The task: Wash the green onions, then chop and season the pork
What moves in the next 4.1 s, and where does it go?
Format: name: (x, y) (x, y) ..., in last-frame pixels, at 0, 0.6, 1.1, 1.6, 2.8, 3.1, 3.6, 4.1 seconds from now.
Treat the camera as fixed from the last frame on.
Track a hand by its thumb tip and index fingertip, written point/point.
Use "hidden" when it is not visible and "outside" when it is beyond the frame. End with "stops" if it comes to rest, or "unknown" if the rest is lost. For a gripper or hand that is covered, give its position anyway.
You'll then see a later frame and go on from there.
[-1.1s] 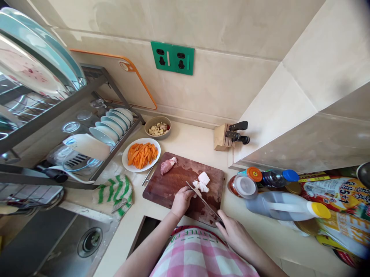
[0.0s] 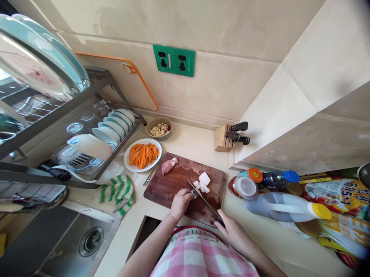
cleaver with black handle: (205, 202) (200, 198) (213, 212) (200, 199) (211, 211) (212, 208) (211, 205) (208, 207)
chunk of pork fat: (205, 178) (205, 178) (205, 178) (205, 178) (204, 181) (195, 175) (193, 188) (193, 187)
left hand: (193, 196)/(196, 197) (192, 195)/(195, 196) (193, 195)/(194, 197) (192, 195)/(194, 197) (202, 181)/(204, 177) (193, 175)/(192, 172) (193, 194)/(195, 187) (193, 191)/(195, 186)
right hand: (217, 222)/(214, 214) (212, 218)/(210, 216) (228, 234)/(224, 225) (211, 218)/(208, 214) (226, 238)/(222, 232) (225, 233)/(221, 226) (220, 227)/(218, 223) (218, 231)/(216, 224)

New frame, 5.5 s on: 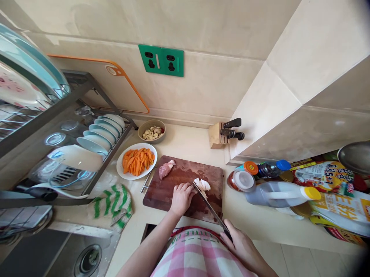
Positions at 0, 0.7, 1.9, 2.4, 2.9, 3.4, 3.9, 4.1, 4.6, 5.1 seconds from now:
cleaver with black handle: (210, 208) (211, 206) (203, 199) (202, 200) (206, 203) (194, 190) (206, 206) (196, 193) (206, 205) (195, 191)
right hand: (223, 231)/(220, 225) (224, 230)/(222, 224) (213, 217)/(211, 214) (211, 221)/(210, 218) (219, 227)/(217, 224) (204, 210)/(203, 206) (219, 229)/(217, 225) (207, 213)/(206, 209) (221, 230)/(218, 226) (205, 211)/(204, 206)

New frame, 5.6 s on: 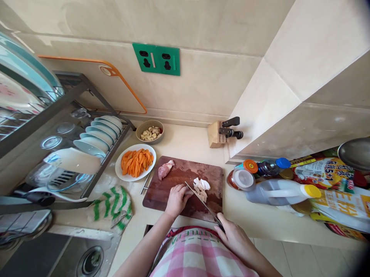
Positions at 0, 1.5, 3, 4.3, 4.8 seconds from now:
cleaver with black handle: (203, 203) (203, 202) (196, 193) (207, 207) (211, 209)
chunk of pork fat: (188, 192) (188, 192) (191, 195) (194, 199) (194, 198)
left hand: (189, 193)/(190, 189) (189, 194)/(189, 190) (156, 190)/(152, 189) (196, 200)/(197, 197) (195, 201)/(196, 198)
right hand: (216, 224)/(213, 218) (217, 224)/(215, 222) (209, 213)/(206, 206) (221, 227)/(219, 226) (226, 230)/(224, 228)

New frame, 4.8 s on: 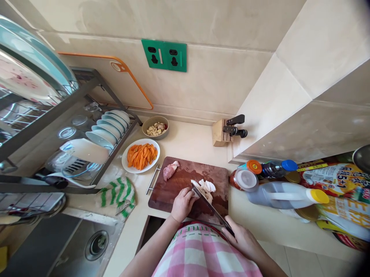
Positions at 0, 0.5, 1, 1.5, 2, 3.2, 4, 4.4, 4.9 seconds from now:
cleaver with black handle: (210, 206) (198, 193) (210, 209) (207, 204) (201, 199) (205, 204) (209, 208) (204, 204) (212, 210)
right hand: (224, 228)/(223, 227) (209, 214)/(207, 208) (224, 233)/(223, 232) (218, 224)/(217, 220) (213, 220)/(212, 216) (217, 225)/(215, 221) (221, 230)/(221, 229) (216, 227)/(215, 224) (227, 232)/(225, 227)

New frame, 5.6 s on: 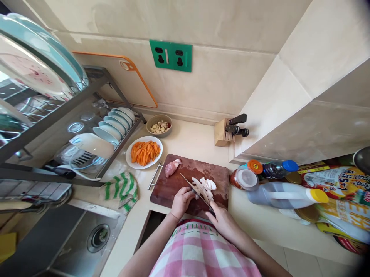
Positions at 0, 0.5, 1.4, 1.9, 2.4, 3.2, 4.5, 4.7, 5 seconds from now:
cleaver with black handle: (198, 193) (211, 207) (212, 204) (210, 205) (208, 203) (200, 194) (215, 210) (215, 211) (217, 212)
left hand: (194, 194)/(197, 195) (194, 194)/(197, 195) (193, 193)/(197, 195) (192, 193)/(196, 194) (192, 193)/(196, 195) (193, 193)/(195, 196) (210, 199)/(214, 199) (209, 189)/(211, 192) (217, 199)/(218, 200)
right hand: (208, 211)/(207, 207) (224, 228)/(223, 225) (226, 226)/(222, 223) (223, 226)/(221, 223) (221, 223)/(217, 220) (209, 212)/(207, 207) (234, 222)/(225, 214) stops

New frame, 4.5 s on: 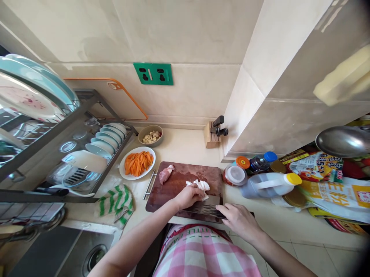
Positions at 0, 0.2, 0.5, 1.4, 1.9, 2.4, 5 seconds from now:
cleaver with black handle: (208, 209) (208, 209) (209, 211) (236, 206) (223, 196) (212, 187) (157, 193)
pale blue-white plate: (51, 74) (51, 74) (51, 74) (51, 74) (51, 74) (51, 74) (140, 99)
left hand: (203, 198)/(207, 198) (202, 190)/(204, 192) (209, 198)/(211, 198) (181, 191)/(182, 188) (145, 189)/(141, 185) (137, 195)/(135, 189) unknown
right hand: (227, 217)/(218, 211) (225, 218)/(217, 212) (227, 217)/(219, 212) (245, 214)/(240, 208) unknown

